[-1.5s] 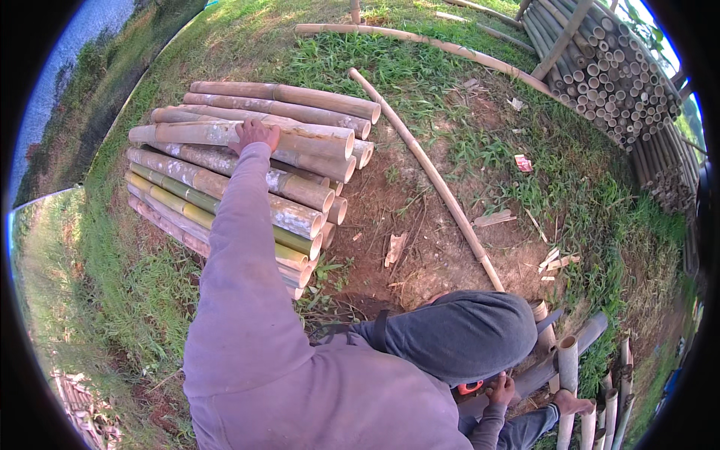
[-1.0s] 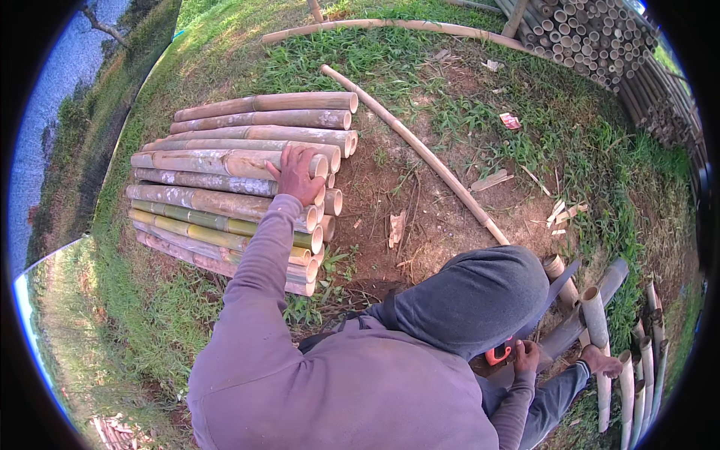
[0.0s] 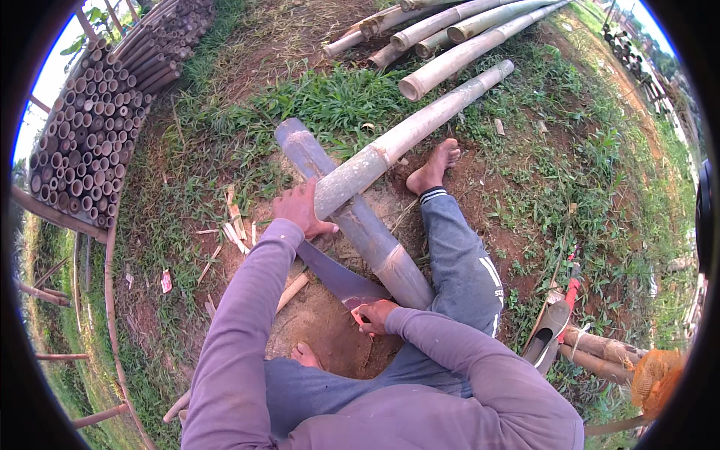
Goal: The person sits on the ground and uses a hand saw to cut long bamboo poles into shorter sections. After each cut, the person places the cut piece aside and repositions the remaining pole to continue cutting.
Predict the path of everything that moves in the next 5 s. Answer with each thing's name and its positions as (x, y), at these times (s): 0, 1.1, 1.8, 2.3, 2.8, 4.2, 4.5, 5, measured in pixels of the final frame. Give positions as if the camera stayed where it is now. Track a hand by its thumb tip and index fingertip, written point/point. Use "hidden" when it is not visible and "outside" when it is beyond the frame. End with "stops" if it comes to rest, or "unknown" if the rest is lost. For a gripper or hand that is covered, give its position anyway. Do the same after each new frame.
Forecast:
hand saw with orange handle: (341, 283) (344, 276) (344, 276) (344, 276) (344, 276) (428, 301) (427, 192) (413, 191)
thick pale bamboo pole: (409, 132) (260, 268) (244, 270) (244, 270) (244, 270) (257, 266) (269, 248) (270, 248)
thin split bamboo measuring stick: (290, 291) (239, 350) (221, 363) (227, 300) (246, 275) (245, 266) (266, 244) (269, 242)
left hand: (330, 226)/(311, 183) (227, 366)/(206, 353) (258, 353)/(244, 339) (280, 285)/(268, 269) (277, 261)/(263, 246) (270, 258)/(259, 243) stops
right hand: (360, 331)/(362, 316) (267, 260)/(281, 265) (340, 290)/(324, 268) (377, 206)/(369, 185) (374, 178)/(364, 159) (498, 335)/(498, 316) (456, 247)/(466, 215) (437, 229)/(441, 201)

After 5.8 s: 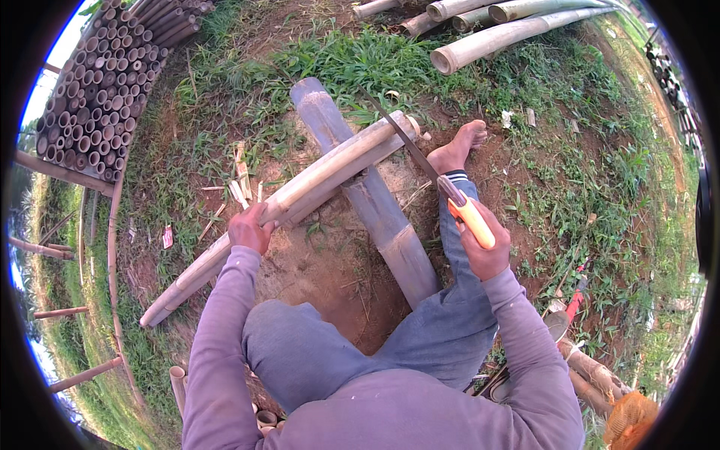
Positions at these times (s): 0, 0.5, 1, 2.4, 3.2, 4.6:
hand saw with orange handle: (439, 182) (423, 159) (424, 167) (429, 202) (404, 135) (432, 210)
thin split bamboo measuring stick: (274, 208) (275, 285) (281, 310) stops
left hand: (274, 223)/(265, 207) (291, 297)/(286, 272) (269, 240)/(259, 206) (332, 197)/(317, 166) (340, 192)/(327, 158) (333, 195)/(319, 163)
right hand: (462, 225)/(468, 198) (446, 200)/(452, 174) (448, 210)/(452, 183) (462, 263)/(473, 234) (433, 173)/(438, 155) (467, 259)/(475, 231)

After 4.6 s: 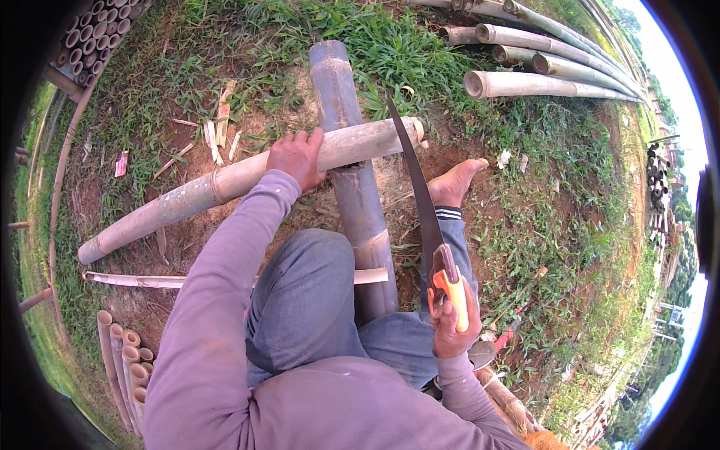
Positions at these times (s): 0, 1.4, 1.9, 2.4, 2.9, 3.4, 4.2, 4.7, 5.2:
hand saw with orange handle: (432, 236) (439, 229) (432, 221) (426, 214) (425, 199) (425, 199) (414, 131) (428, 157) (426, 160)
right hand: (446, 290)/(458, 264) (443, 294)/(453, 287) (441, 287)/(448, 279) (433, 275)/(440, 269) (431, 259)/(439, 255) (431, 259)/(438, 256) (427, 166)/(450, 144) (441, 214)/(460, 196) (432, 219)/(448, 210)

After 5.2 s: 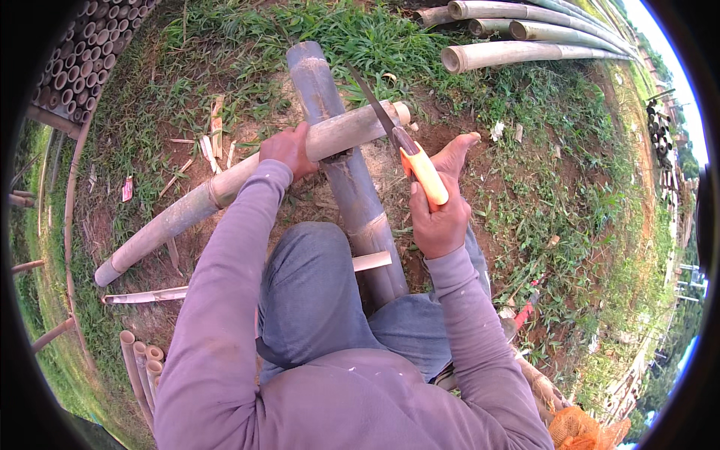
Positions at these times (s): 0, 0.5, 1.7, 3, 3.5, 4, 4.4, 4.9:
hand saw with orange handle: (397, 134) (393, 125) (417, 212) (397, 150) (396, 148) (418, 203) (411, 180) (404, 168)
right hand: (414, 190)/(429, 179) (409, 178)/(422, 169) (436, 280)/(445, 266) (416, 203)/(426, 197) (412, 202)/(422, 193) (436, 271)/(456, 249) (427, 233)/(442, 213) (421, 226)/(434, 220)

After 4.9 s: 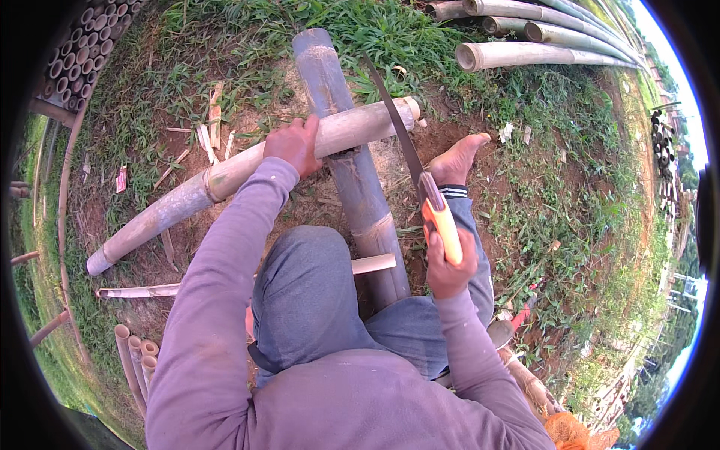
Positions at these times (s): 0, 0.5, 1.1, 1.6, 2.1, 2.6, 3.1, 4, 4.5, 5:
hand saw with orange handle: (417, 172) (418, 171) (403, 114) (403, 114) (404, 124) (403, 128) (404, 136) (426, 219) (413, 162) (405, 132)
right hand: (431, 234)/(445, 228) (431, 230)/(441, 226) (415, 166)/(428, 162) (416, 167)/(429, 163) (415, 180)/(428, 176) (412, 182)/(425, 176) (413, 188)/(423, 185) (436, 287)/(453, 273) (429, 220)/(446, 198) (415, 176)/(435, 153)

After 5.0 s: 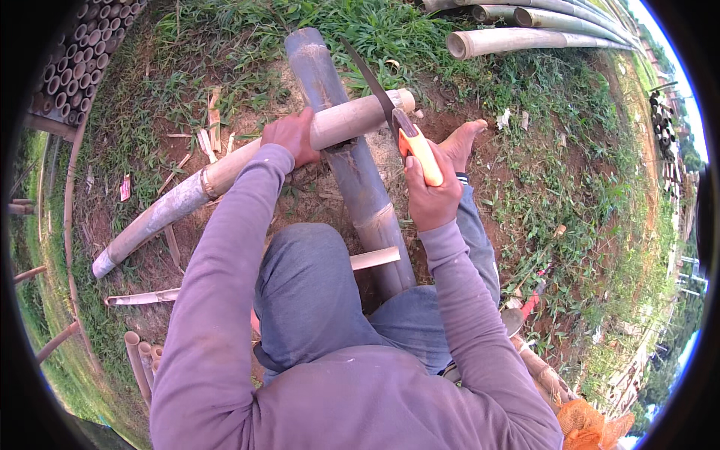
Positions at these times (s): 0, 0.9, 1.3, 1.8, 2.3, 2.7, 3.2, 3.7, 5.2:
hand saw with orange handle: (396, 119) (402, 149) (421, 214) (414, 198) (408, 178) (417, 207) (419, 202) (416, 198) (395, 130)
right hand: (408, 162)/(427, 138) (415, 199)/(434, 180) (433, 273)/(449, 250) (423, 254)/(440, 235) (417, 230)/(434, 209) (430, 268)/(449, 244) (432, 263)/(451, 239) (427, 258)/(446, 236) (397, 171)/(415, 151)

